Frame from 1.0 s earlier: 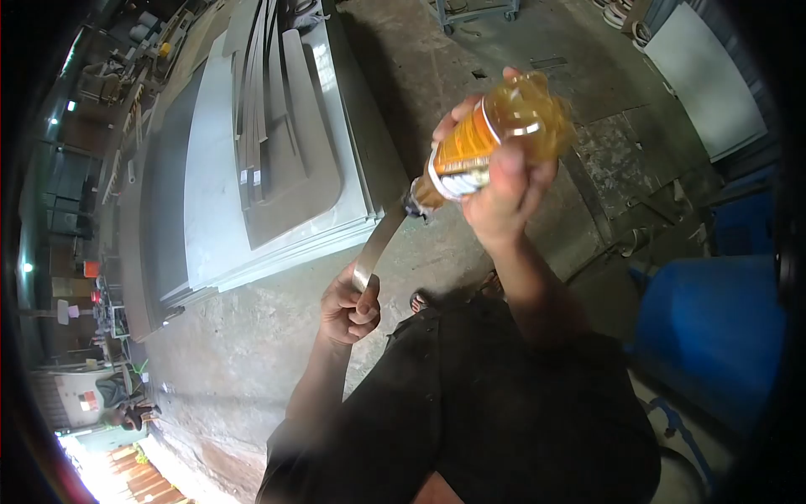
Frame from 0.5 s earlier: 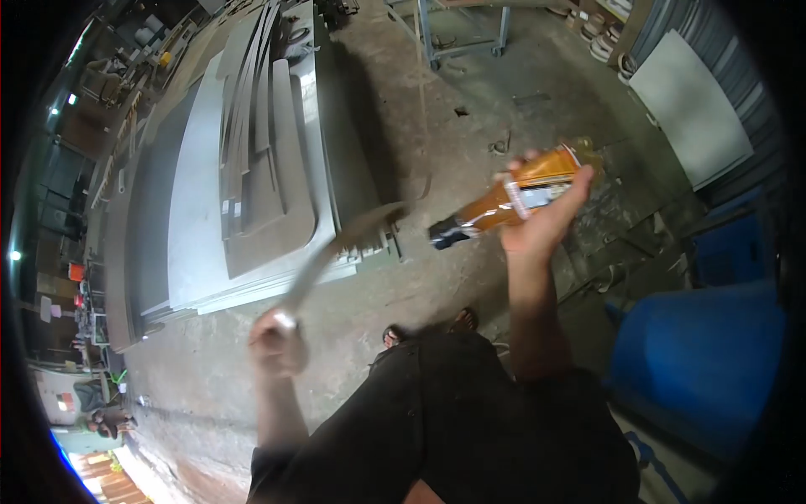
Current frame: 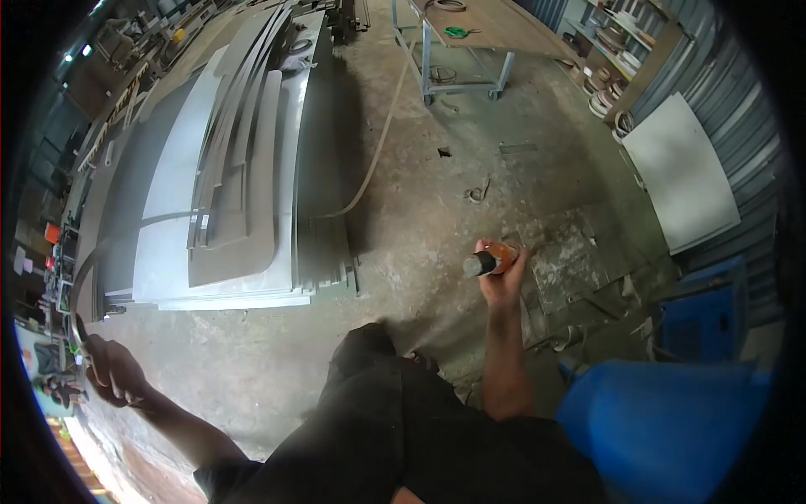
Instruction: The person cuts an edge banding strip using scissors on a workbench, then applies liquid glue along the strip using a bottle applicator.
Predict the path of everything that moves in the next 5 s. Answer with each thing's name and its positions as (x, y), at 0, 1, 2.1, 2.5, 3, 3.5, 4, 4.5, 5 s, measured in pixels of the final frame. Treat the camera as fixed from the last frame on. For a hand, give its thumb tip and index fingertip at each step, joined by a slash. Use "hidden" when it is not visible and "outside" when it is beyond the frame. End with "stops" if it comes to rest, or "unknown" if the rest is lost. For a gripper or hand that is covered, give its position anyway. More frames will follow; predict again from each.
orange glue bottle with black applicator: (494, 260) (489, 36) (494, 24) stops
long brown edge banding strip: (338, 214) (384, 75) (370, 77) (370, 51) (311, 215) (221, 344) (173, 362) (174, 305) (299, 174)
left hand: (95, 360)/(81, 310) outside outside outside (307, 263)/(289, 238) (220, 388)/(221, 371) (143, 383)/(153, 375) (165, 347)/(174, 328) (144, 280)/(153, 277)
right hand: (523, 244)/(498, 238) (488, 34)/(483, 30) (489, 28)/(481, 26) (398, 47)/(398, 55) (344, 201)/(308, 212) (226, 319)/(219, 322) (175, 349)/(170, 344) (164, 306)/(153, 280) (264, 62)/(197, 113)

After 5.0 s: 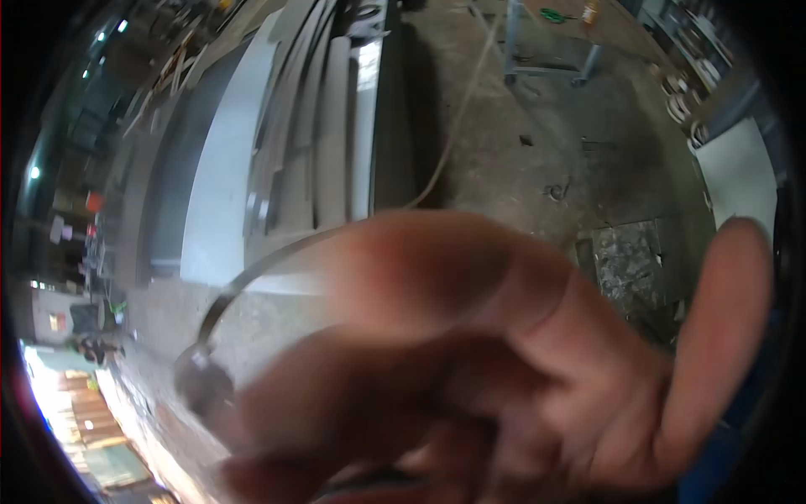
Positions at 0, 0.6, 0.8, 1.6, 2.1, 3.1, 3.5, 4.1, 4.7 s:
orange glue bottle with black applicator: (589, 14) (589, 14) (589, 14) (579, 1) outside (539, 57) (570, 63) (532, 35) (562, 38)
long brown edge banding strip: (409, 205) (446, 122) (482, 83) (501, 12) (507, 27) (545, 163) (556, 172) (547, 158) (541, 176)
left hand: (207, 352)/(216, 341) (163, 206)/(158, 197) (215, 69)/(201, 57) outside (555, 57)/(513, 44) (561, 181)/(542, 150) (568, 179)/(548, 146) (568, 197)/(558, 169) (564, 206)/(549, 192)
right hand: (598, 241)/(306, 322) outside (596, 21)/(578, 10) outside outside (548, 85)/(517, 34) (579, 83)/(545, 24) (551, 31)/(519, 14) (586, 15)/(552, 15)

